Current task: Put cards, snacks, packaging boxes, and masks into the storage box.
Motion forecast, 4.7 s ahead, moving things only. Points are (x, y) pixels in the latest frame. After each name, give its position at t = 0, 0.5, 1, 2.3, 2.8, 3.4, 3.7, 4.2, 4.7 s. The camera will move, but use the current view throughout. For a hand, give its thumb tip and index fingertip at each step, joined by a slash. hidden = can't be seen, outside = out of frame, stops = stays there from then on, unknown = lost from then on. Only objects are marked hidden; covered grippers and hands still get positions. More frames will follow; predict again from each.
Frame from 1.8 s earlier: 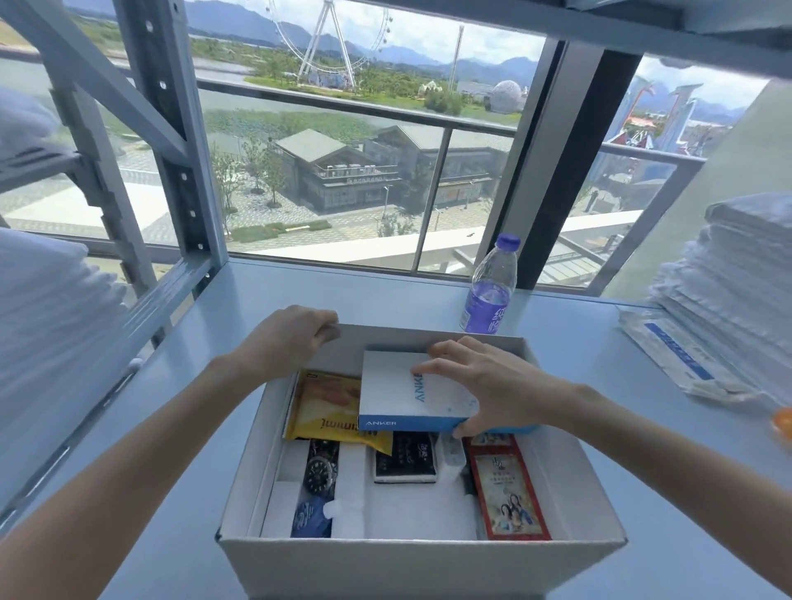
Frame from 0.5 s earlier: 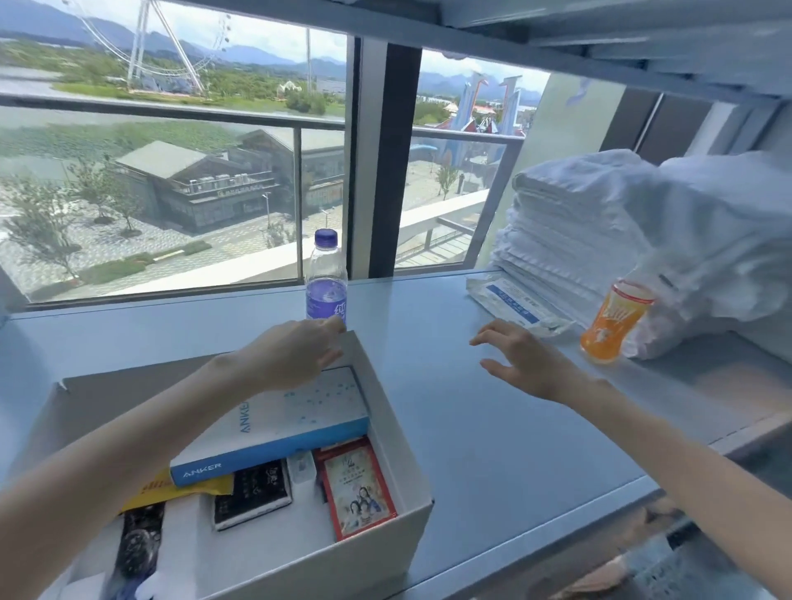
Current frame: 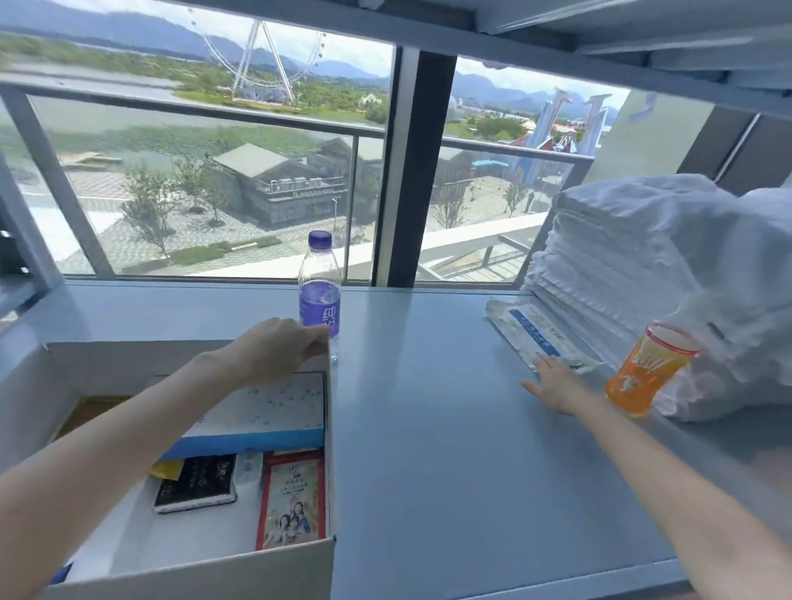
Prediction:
white and blue pack of surgical masks: (538, 336) (521, 376) (468, 446) (489, 479) (512, 408) (274, 316) (198, 339) (219, 388) (224, 425)
left hand: (325, 342)/(321, 342) (323, 340)/(318, 342) (326, 341)/(318, 337) (474, 473)/(461, 413) (465, 403)/(467, 387) (203, 306)/(217, 275) (102, 328)/(105, 294) (134, 348)/(137, 318) (144, 423)/(178, 374)
right hand: (524, 381)/(537, 357) (503, 442)/(509, 432) (484, 450)/(485, 431) (532, 478)/(516, 437) (585, 388)/(552, 353) (347, 295)/(346, 249) (268, 317)/(263, 289) (286, 350)/(292, 332) (308, 362)/(310, 363)

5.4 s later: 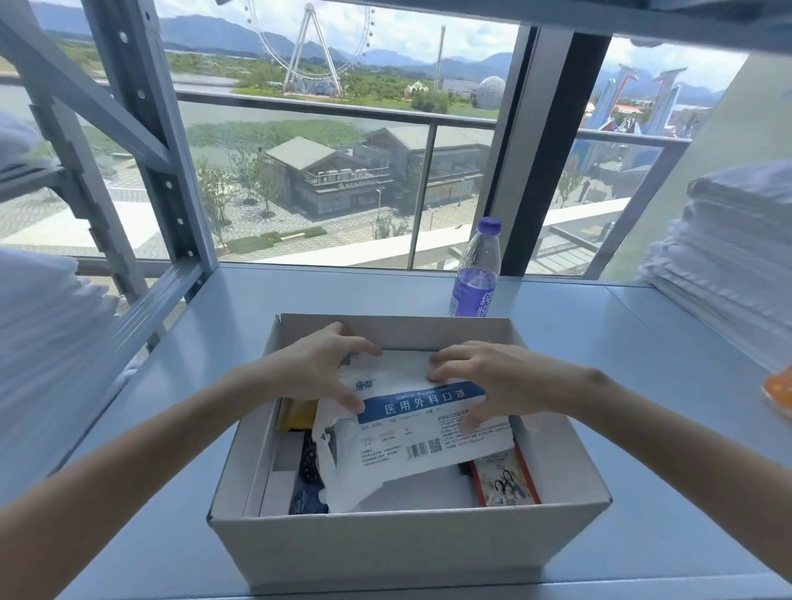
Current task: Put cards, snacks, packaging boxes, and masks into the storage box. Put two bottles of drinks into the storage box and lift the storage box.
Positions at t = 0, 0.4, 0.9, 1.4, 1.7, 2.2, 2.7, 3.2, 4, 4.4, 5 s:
white and blue pack of surgical masks: (418, 421) (412, 372) (405, 393) (415, 385) (416, 389) (420, 389) (430, 392) stops
water bottle with purple label and cap: (478, 275) (478, 275) (478, 275) (478, 275) (478, 275) (478, 275) (476, 274) (470, 266) (403, 309) (385, 398) (393, 417)
left hand: (367, 404)/(385, 349) (360, 333)/(358, 310) (376, 381)/(378, 357) (362, 427)/(385, 351) (359, 428)/(390, 352) (381, 431)/(398, 352) (361, 317)/(364, 308) (357, 315)/(346, 323) (394, 396)/(383, 303) (387, 454)/(388, 390) (396, 469)/(394, 401)
right hand: (456, 424)/(424, 373) (450, 351)/(440, 320) (461, 422)/(422, 373) (467, 419)/(435, 361) (473, 413)/(442, 363) (484, 297)/(476, 278) (480, 246)/(482, 220) (487, 217)/(507, 207) (438, 183)/(446, 176) (370, 329)/(388, 289) (369, 361)/(381, 315)

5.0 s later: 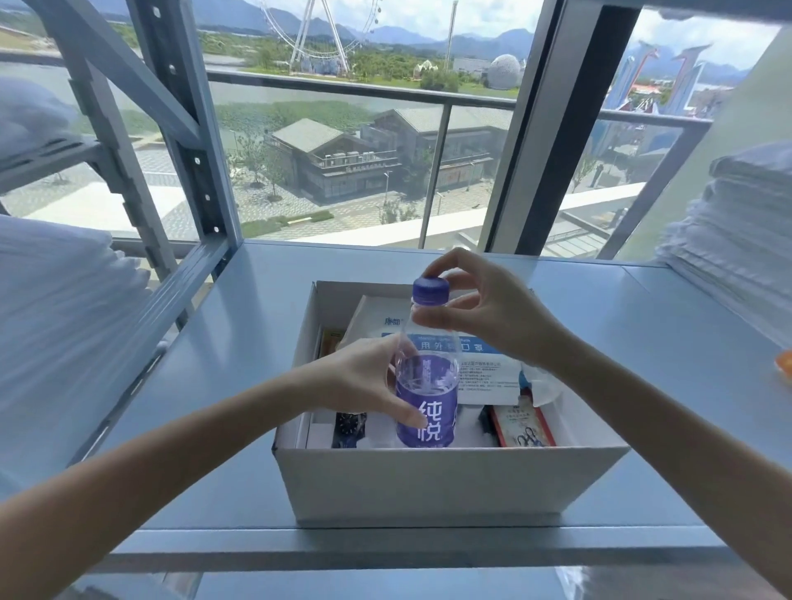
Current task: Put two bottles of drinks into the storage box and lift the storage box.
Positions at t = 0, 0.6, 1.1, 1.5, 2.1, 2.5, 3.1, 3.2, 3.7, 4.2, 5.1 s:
orange drink bottle: (786, 364) (786, 364) (786, 364) (786, 364) (786, 364) (786, 364) (786, 364) (786, 364) (786, 364) outside (725, 344)
left hand: (432, 419)/(426, 361) (430, 418)/(437, 347) (438, 422)/(442, 348) (429, 425)/(433, 357) (424, 411)/(431, 346) (450, 395)/(421, 343) outside outside outside/(769, 375) outside outside/(780, 350)
right hand: (415, 314)/(422, 276) (426, 377)/(411, 313) (442, 341)/(433, 291) (441, 340)/(433, 292) (440, 330)/(433, 284) (558, 365)/(538, 296) outside outside outside outside outside

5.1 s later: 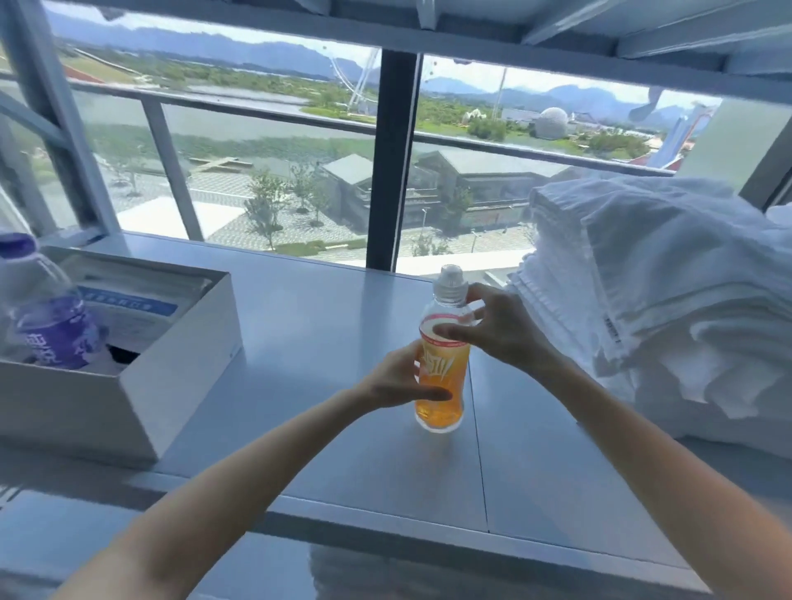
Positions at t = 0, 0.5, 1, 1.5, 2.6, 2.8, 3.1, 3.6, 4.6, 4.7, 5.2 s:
white and blue pack of surgical masks: (124, 309) (124, 309) (124, 309) (124, 309) (124, 309) (124, 309) (124, 309) (124, 309) (124, 309) (124, 309) (108, 303)
water bottle with purple label and cap: (47, 312) (47, 312) (47, 312) (45, 312) (25, 310) (13, 308) (29, 306) (21, 306) (20, 302) (17, 302) (13, 303)
orange drink bottle: (444, 351) (272, 258) (123, 236) (101, 271) (67, 318) (65, 313) (75, 309) (41, 321) (10, 321) (15, 322) outside
left hand: (451, 389)/(446, 353) (270, 324)/(267, 270) (88, 307)/(106, 259) (48, 281)/(58, 238) outside/(64, 253) outside/(43, 263) (16, 289)/(64, 264) outside/(52, 264) (2, 311)/(61, 267) (4, 312)/(52, 269) (42, 261)/(62, 249)
right hand: (431, 324)/(448, 295) (197, 246)/(248, 177) (59, 202)/(133, 158) (62, 240)/(109, 205) (41, 309)/(75, 256) (34, 306)/(78, 254) (57, 303)/(85, 255) (20, 329)/(72, 273) (4, 332)/(44, 284) (8, 332)/(51, 284) (152, 289)/(159, 277)

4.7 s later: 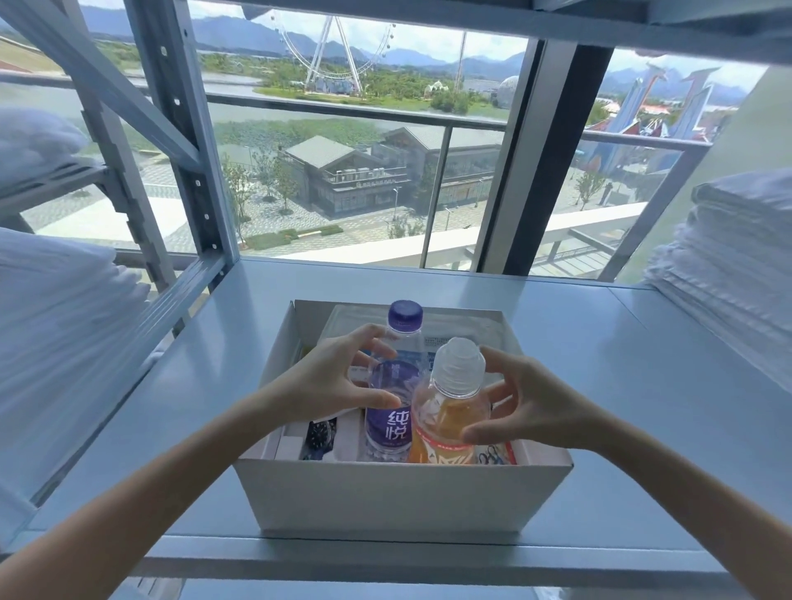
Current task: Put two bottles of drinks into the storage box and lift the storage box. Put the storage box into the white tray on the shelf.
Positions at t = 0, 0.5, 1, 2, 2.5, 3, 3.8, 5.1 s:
white cardboard storage box: (402, 423) (402, 423) (402, 423) (393, 437) (394, 439) (387, 449) outside hidden
left hand: (401, 402)/(402, 340) (341, 324)/(358, 308) (348, 406)/(373, 341) (361, 485)/(348, 465) (358, 499)/(353, 468) (349, 514)/(335, 471) outside unknown
right hand: (460, 431)/(440, 363) (479, 345)/(474, 330) (455, 374)/(449, 356) (451, 508)/(494, 464) (420, 489)/(457, 461) (410, 496)/(449, 465) outside unknown

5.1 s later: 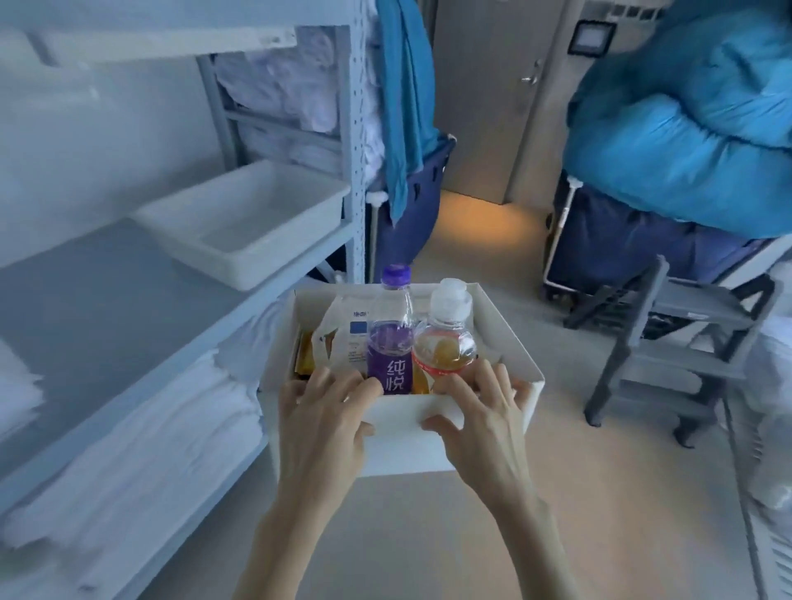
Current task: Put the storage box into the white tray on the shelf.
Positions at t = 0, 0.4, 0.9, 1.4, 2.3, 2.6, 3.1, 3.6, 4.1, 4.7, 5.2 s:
white cardboard storage box: (398, 377) (320, 292) (317, 202) (275, 158) (255, 196) (257, 203) (264, 197) (282, 184) stops
left hand: (358, 441)/(370, 407) (305, 351)/(304, 316) (308, 243)/(300, 212) (268, 189)/(262, 165) (261, 227)/(251, 209) (263, 223)/(262, 219) (264, 220)/(269, 211) (277, 205)/(281, 196) (278, 203)/(275, 195) (282, 203)/(278, 195) (305, 209)/(294, 218)
right hand: (428, 424)/(438, 392) (351, 325)/(353, 295) (336, 227)/(336, 201) (295, 179)/(295, 158) (279, 214)/(267, 199) (280, 216)/(276, 215) (298, 198)/(287, 201) (313, 186)/(307, 190) (309, 196)/(309, 190) (311, 193)/(307, 187) (315, 207)/(313, 207)

